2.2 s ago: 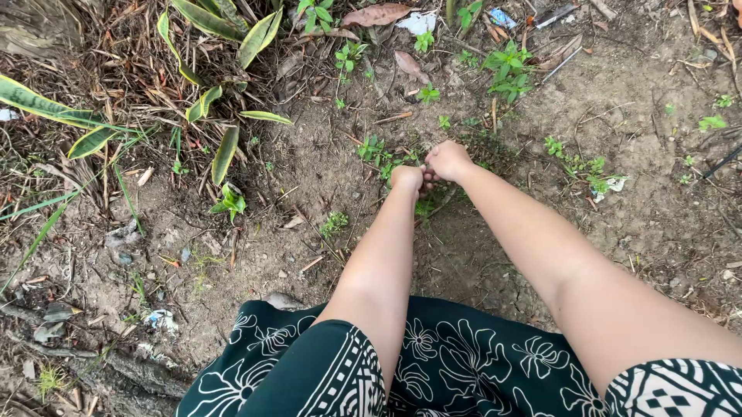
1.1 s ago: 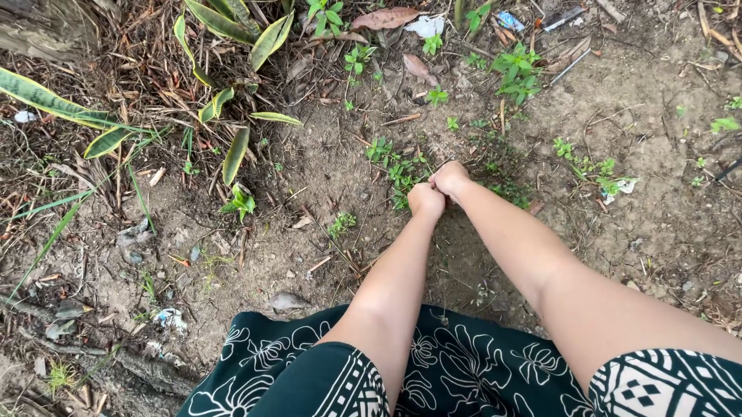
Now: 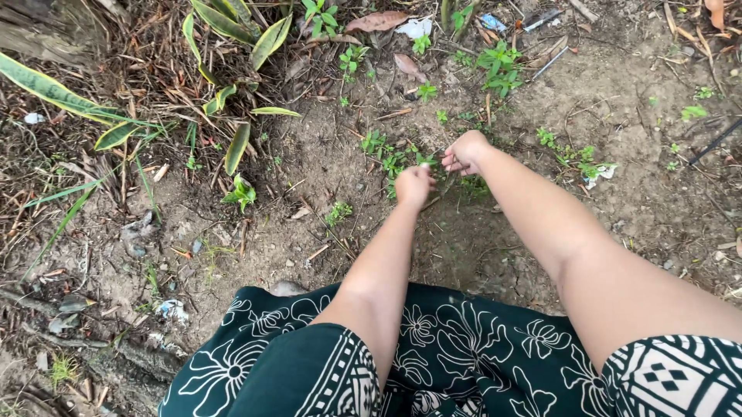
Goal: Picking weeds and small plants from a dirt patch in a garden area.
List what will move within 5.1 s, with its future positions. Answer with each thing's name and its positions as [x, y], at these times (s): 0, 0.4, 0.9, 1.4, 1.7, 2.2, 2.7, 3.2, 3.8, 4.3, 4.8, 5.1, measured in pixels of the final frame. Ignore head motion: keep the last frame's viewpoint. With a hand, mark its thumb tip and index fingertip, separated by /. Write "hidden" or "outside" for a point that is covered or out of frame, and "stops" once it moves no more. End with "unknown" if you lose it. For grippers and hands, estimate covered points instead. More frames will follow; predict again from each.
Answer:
bunch of thin green weeds: [461, 176] [462, 177] [444, 181] [455, 180] [458, 176] [446, 167] [426, 157] [422, 175] [434, 178] [429, 175] [426, 177] [422, 176]
small leafy green weed sprig: [475, 185] [475, 185] [475, 185] [475, 185] [475, 185] [475, 185] [475, 185] [475, 185] [466, 159] [463, 159] [465, 159] [466, 153]
left hand: [427, 164]/[431, 171] [382, 150]/[380, 146] [401, 133]/[403, 149] [406, 149]/[410, 150] [406, 153]/[409, 153] [419, 134]/[422, 135] [421, 142]/[426, 145] [421, 153]/[425, 154] [436, 156]/[441, 157] [432, 157]/[435, 158] [429, 159]/[432, 160] [422, 155]/[426, 157]
right hand: [449, 148]/[443, 154] [456, 142]/[452, 147] [438, 155]/[433, 159] [452, 153]/[448, 156] [456, 149]/[452, 152] [443, 140]/[440, 144] [438, 135]/[433, 134] [478, 156]/[477, 159] [471, 188]/[490, 182] [475, 180]/[480, 182] [482, 179]/[478, 185] [487, 175]/[484, 176]

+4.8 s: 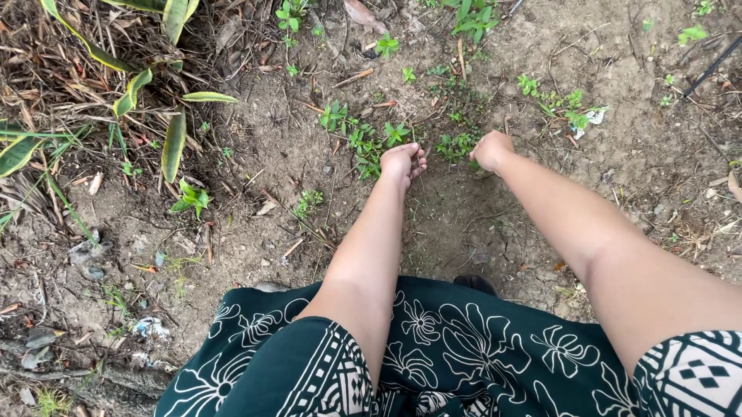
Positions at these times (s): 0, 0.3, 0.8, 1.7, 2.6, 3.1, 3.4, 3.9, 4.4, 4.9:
bunch of thin green weeds: [415, 163] [411, 163] [417, 166] [455, 180] [442, 172] [422, 155] [411, 134] [382, 168] [388, 172] [387, 173]
small leafy green weed sprig: [457, 147] [458, 147] [457, 153] [465, 159] [464, 163] [439, 115] [405, 112] hidden hidden hidden
left hand: [416, 143]/[420, 143] [408, 141]/[413, 141] [419, 147]/[421, 148] [457, 164]/[460, 166] [443, 156]/[444, 158] [421, 134]/[425, 135] [406, 115]/[418, 124] [377, 154]/[380, 157] [389, 157]/[389, 159] [372, 148]/[376, 147]
right hand: [477, 154]/[472, 161] [482, 152]/[478, 153] [469, 153]/[485, 157] [472, 154]/[487, 159] [470, 159]/[478, 159] [455, 112]/[453, 115] [423, 125]/[419, 128] [449, 131]/[445, 128] [420, 152]/[413, 142] [423, 165]/[418, 156]

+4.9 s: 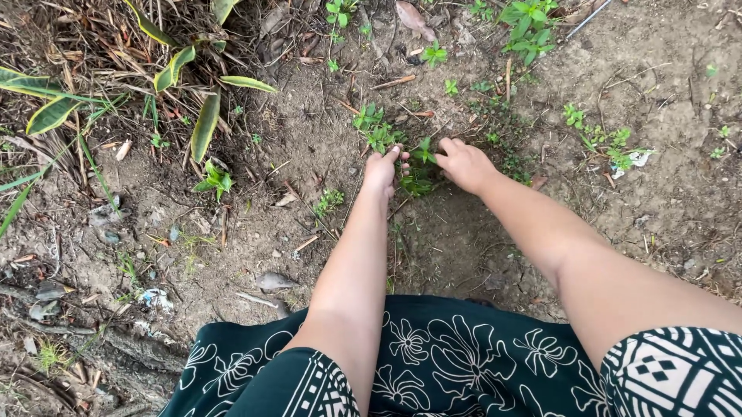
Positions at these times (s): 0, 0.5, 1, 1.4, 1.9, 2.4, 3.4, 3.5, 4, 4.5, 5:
bunch of thin green weeds: [408, 174] [410, 177] [408, 182] [410, 171] [428, 151] [393, 160] [448, 165] [454, 165] [455, 162] [452, 161] [449, 156]
left hand: [396, 147]/[401, 146] [399, 152]/[405, 150] [397, 157]/[403, 154] [404, 149]/[408, 149] [421, 126]/[435, 139] [388, 128]/[392, 134] [460, 161]/[458, 162] [464, 161]/[462, 160] [463, 159]/[461, 160] [460, 159]/[458, 157] [456, 156]/[453, 155]
right hand: [446, 171]/[442, 161] [444, 169]/[443, 167] [447, 182]/[450, 169] [483, 156]/[491, 156] [431, 154]/[429, 148] [496, 141]/[499, 142] [506, 166]/[508, 166] [499, 164]/[509, 154] [501, 162]/[501, 158] [490, 158]/[502, 159] [494, 161]/[498, 162]

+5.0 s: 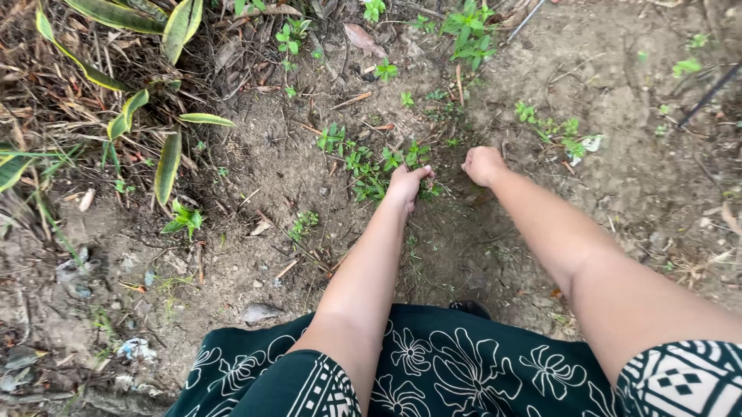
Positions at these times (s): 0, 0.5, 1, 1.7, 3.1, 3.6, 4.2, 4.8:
bunch of thin green weeds: [422, 169] [417, 156] [398, 160] [405, 173] [390, 182] [391, 185] [393, 177] [403, 163]
left hand: [429, 168]/[426, 167] [418, 144]/[418, 147] [410, 147]/[408, 148] [415, 160]/[411, 160] [384, 164]/[388, 167] [384, 165]/[389, 169] [391, 156]/[394, 158] [409, 137]/[406, 154]
right hand: [467, 168]/[472, 168] [453, 161]/[456, 166] [466, 124]/[464, 126] [493, 173]/[491, 172] [452, 133]/[446, 119] [460, 121]/[459, 119] [459, 127]/[459, 127] [409, 152]/[409, 150]

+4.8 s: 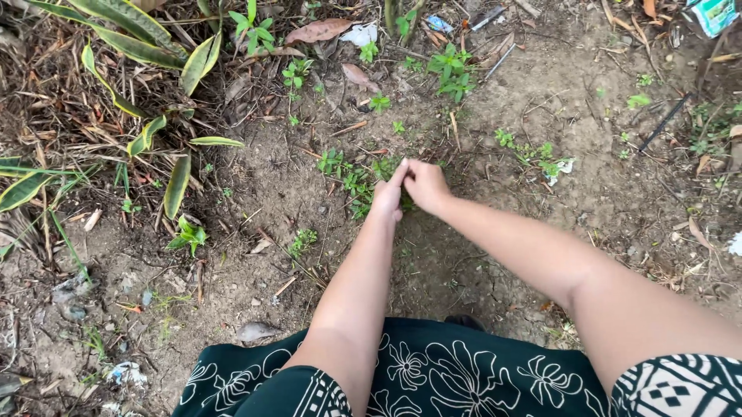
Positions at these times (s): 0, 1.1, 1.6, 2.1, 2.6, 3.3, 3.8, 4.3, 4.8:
bunch of thin green weeds: [397, 185] [386, 193] [385, 193] [383, 193] [381, 191] [386, 184] [385, 165] [350, 177] [358, 190]
left hand: [403, 160]/[400, 177] [373, 173]/[369, 169] [374, 172]/[371, 171] [370, 174]/[368, 172] [368, 172]/[365, 170] [376, 168]/[371, 170] [390, 139]/[393, 146] [311, 165]/[309, 176] [343, 167]/[344, 168]
right hand: [403, 174]/[402, 173] [451, 167]/[454, 160] [456, 167]/[455, 165] [449, 149]/[450, 147] [439, 163]/[431, 157] [427, 153]/[427, 153] [399, 159]/[391, 157] [423, 141]/[415, 142] [350, 149]/[346, 133]

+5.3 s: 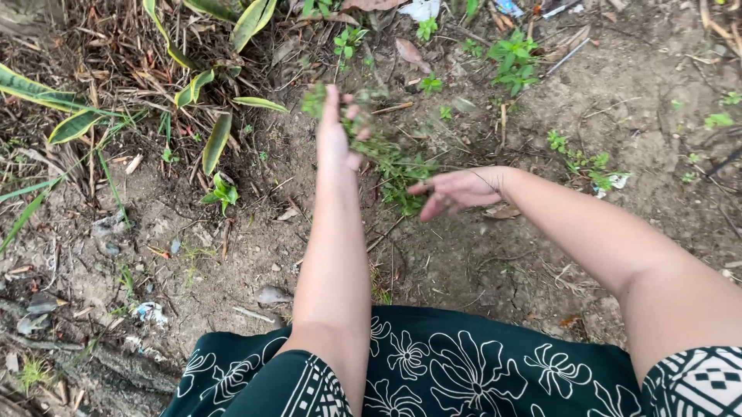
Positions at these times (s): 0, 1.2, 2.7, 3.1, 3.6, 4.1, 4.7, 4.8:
bunch of thin green weeds: [383, 153] [507, 174] [526, 199] stops
left hand: [331, 86]/[352, 103] [474, 154]/[475, 164] [465, 223]/[466, 224] [467, 228]/[467, 227] [505, 228]/[504, 224] [527, 183]/[526, 176] [482, 251]/[491, 249] [488, 247]/[490, 246]
right hand: [434, 190]/[409, 192] [491, 179]/[493, 158] [519, 207]/[554, 182] [520, 172]/[541, 136] [528, 212]/[523, 206] [491, 241]/[502, 247] [510, 244]/[503, 241] [506, 248]/[502, 244]

